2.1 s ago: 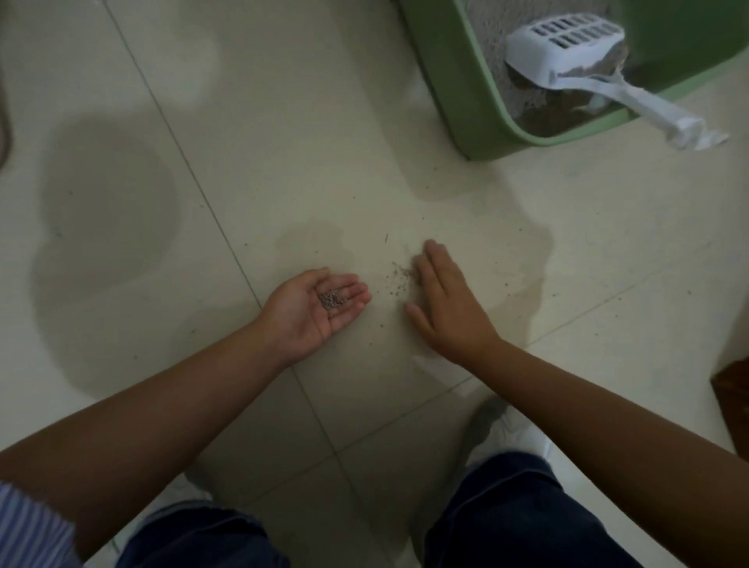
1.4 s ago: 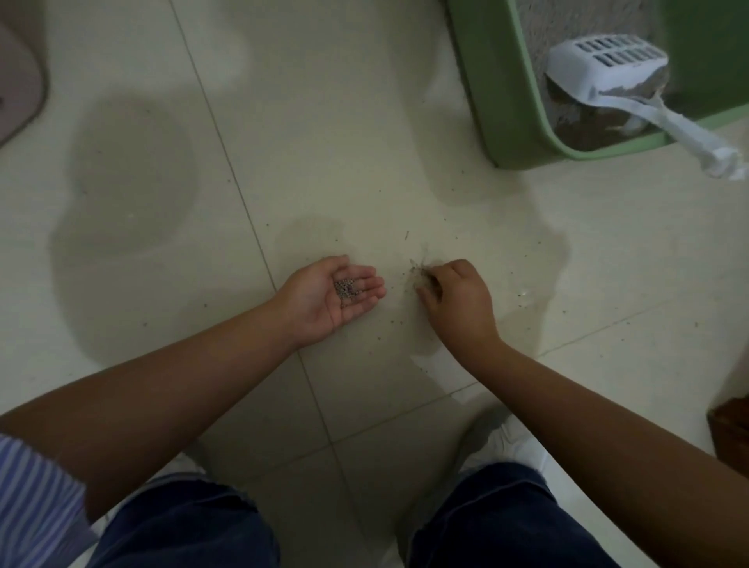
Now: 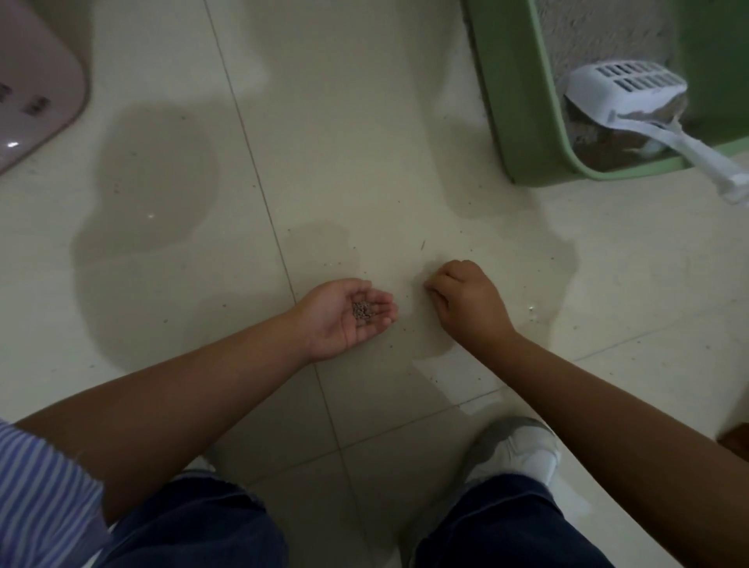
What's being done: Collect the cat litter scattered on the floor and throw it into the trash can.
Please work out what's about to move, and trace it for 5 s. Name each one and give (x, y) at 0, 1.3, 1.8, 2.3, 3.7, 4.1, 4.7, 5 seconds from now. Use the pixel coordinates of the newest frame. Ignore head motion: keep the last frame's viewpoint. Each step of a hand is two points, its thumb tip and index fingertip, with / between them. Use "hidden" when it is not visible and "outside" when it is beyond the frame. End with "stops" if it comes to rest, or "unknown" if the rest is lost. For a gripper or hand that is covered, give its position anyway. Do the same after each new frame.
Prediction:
handful of gray cat litter: (362, 310) (366, 303) (342, 307) (338, 306) (342, 315) (345, 322) (262, 298) (293, 299)
left hand: (371, 287)/(392, 302) (370, 275)/(396, 291) (350, 283)/(368, 294) (332, 267)/(372, 296) (344, 287)/(373, 310) (352, 297)/(376, 316) (268, 270)/(292, 278) (301, 273)/(326, 281)
right hand: (436, 292)/(438, 297) (413, 292)/(413, 295) (423, 275)/(423, 277) (457, 302)/(454, 297) (449, 306)/(447, 305) (476, 304)/(477, 291) (304, 312)/(327, 278) (387, 315)/(421, 295)

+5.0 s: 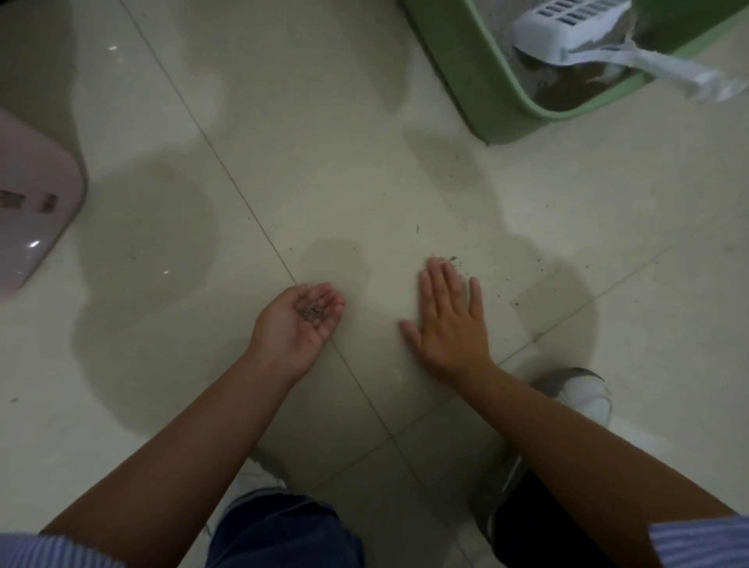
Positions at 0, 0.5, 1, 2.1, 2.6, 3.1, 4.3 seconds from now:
handful of gray cat litter: (311, 312) (330, 309) (333, 308) (348, 302) (318, 254) (349, 297) (333, 301)
left hand: (312, 286)/(336, 287) (333, 282)/(355, 285) (336, 282)/(357, 286) (350, 277)/(374, 283) (318, 225)/(346, 240) (350, 270)/(360, 284) (333, 276)/(362, 289)
right hand: (401, 303)/(430, 277) (408, 270)/(441, 236) (432, 257)/(438, 235) (438, 286)/(438, 285) (435, 259)/(433, 269) (428, 283)/(424, 280) (442, 270)/(435, 266)

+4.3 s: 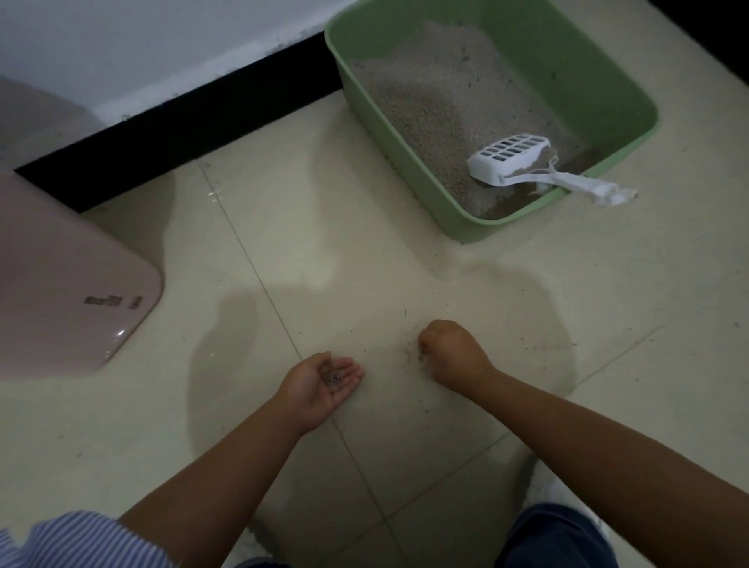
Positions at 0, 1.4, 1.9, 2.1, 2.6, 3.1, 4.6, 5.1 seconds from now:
handful of gray cat litter: (331, 376) (332, 384) (327, 381) (338, 384) (352, 383) (355, 386) (358, 391) (328, 395)
left hand: (334, 354)/(355, 365) (336, 362)/(355, 372) (332, 361)/(350, 369) (342, 363)/(360, 369) (355, 363)/(376, 370) (355, 362)/(378, 372) (360, 368)/(379, 377) (328, 374)/(349, 378)
right hand: (431, 349)/(426, 345) (422, 363)/(421, 366) (420, 354)/(424, 355) (432, 364)/(436, 352) (435, 364)/(440, 366) (414, 345)/(417, 351) (426, 358)/(425, 354) (416, 364)/(420, 367)

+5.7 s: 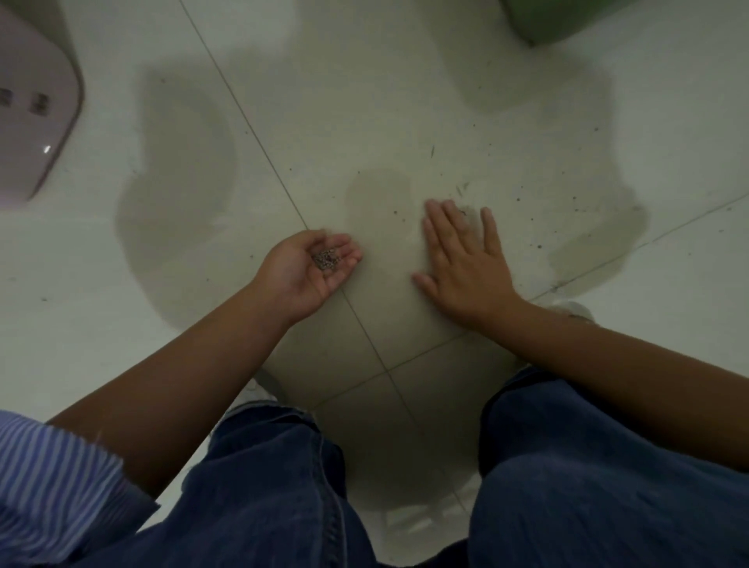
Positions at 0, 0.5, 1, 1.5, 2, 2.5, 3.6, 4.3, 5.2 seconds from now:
handful of gray cat litter: (324, 259) (326, 254) (348, 257) (365, 261) (368, 258) (380, 255) (378, 261) (385, 274) (318, 236)
left hand: (328, 234)/(352, 241) (330, 229)/(355, 235) (352, 231)/(377, 239) (370, 233)/(393, 245) (374, 234)/(396, 244) (378, 229)/(405, 238) (382, 238)/(409, 248) (387, 251)/(413, 263) (316, 210)/(341, 214)
right hand: (418, 268)/(434, 216) (412, 257)/(428, 212) (428, 243)/(442, 194) (472, 212)/(494, 184) (478, 227)/(479, 228) (434, 218)/(436, 228) (455, 221)/(457, 233) (486, 227)/(487, 231) (395, 192)/(396, 180)

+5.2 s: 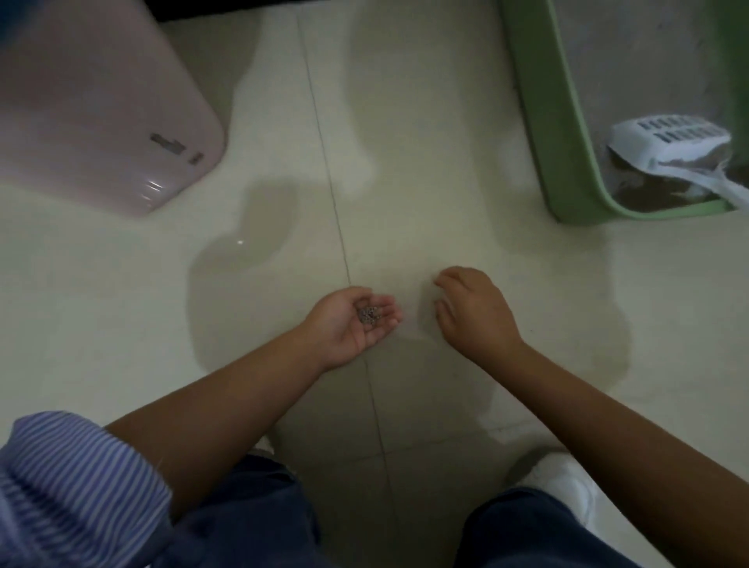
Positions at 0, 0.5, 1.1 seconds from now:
handful of gray cat litter: (369, 314) outside hidden
left hand: (372, 293)/(394, 303) outside outside
right hand: (439, 298)/(439, 288) outside outside

